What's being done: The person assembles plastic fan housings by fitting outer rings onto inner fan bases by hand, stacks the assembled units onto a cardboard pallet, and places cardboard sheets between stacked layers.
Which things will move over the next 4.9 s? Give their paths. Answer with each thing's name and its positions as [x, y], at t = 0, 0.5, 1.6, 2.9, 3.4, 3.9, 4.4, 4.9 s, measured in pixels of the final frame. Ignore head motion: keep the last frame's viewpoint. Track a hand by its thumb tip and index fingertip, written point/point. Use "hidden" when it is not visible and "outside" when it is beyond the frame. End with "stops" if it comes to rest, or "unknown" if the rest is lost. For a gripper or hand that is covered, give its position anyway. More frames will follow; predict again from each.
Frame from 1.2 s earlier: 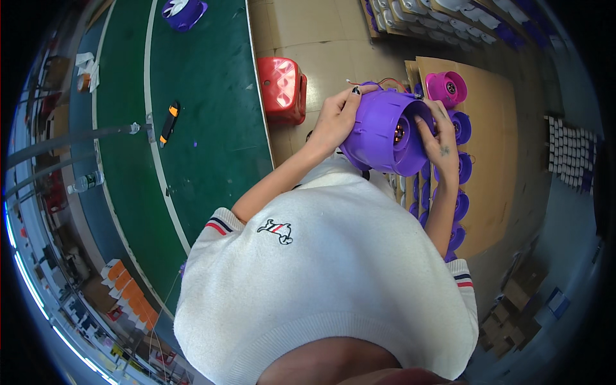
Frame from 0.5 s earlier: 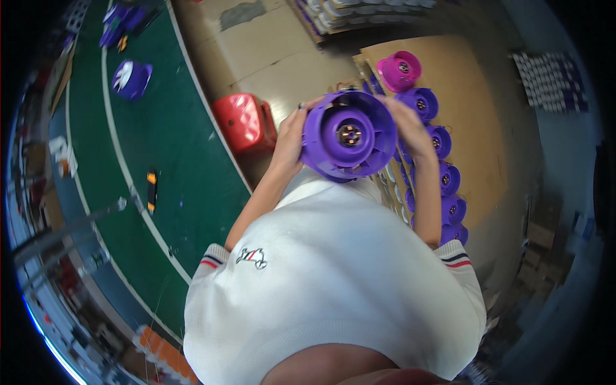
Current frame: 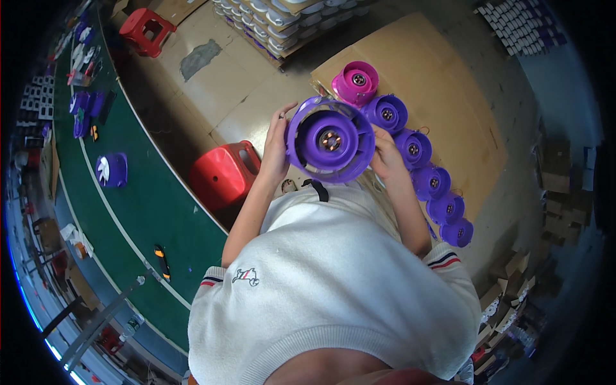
purple plastic fan housing: [330, 141] [398, 62] [378, 75] [382, 64] [382, 64] hidden hidden hidden
left hand: [282, 115]/[295, 104] [278, 102]/[285, 100] [280, 103]/[284, 105] [259, 171]/[266, 161] [250, 262]/[248, 250] [310, 305]/[303, 300] [299, 296]/[294, 293] [277, 277]/[283, 287]
right hand: [365, 135]/[355, 121] [418, 71]/[415, 65] [398, 80]/[393, 76] [398, 46]/[399, 41] [253, 107]/[245, 101] [177, 232]/[173, 236] [224, 267]/[223, 269] [213, 295]/[208, 297]

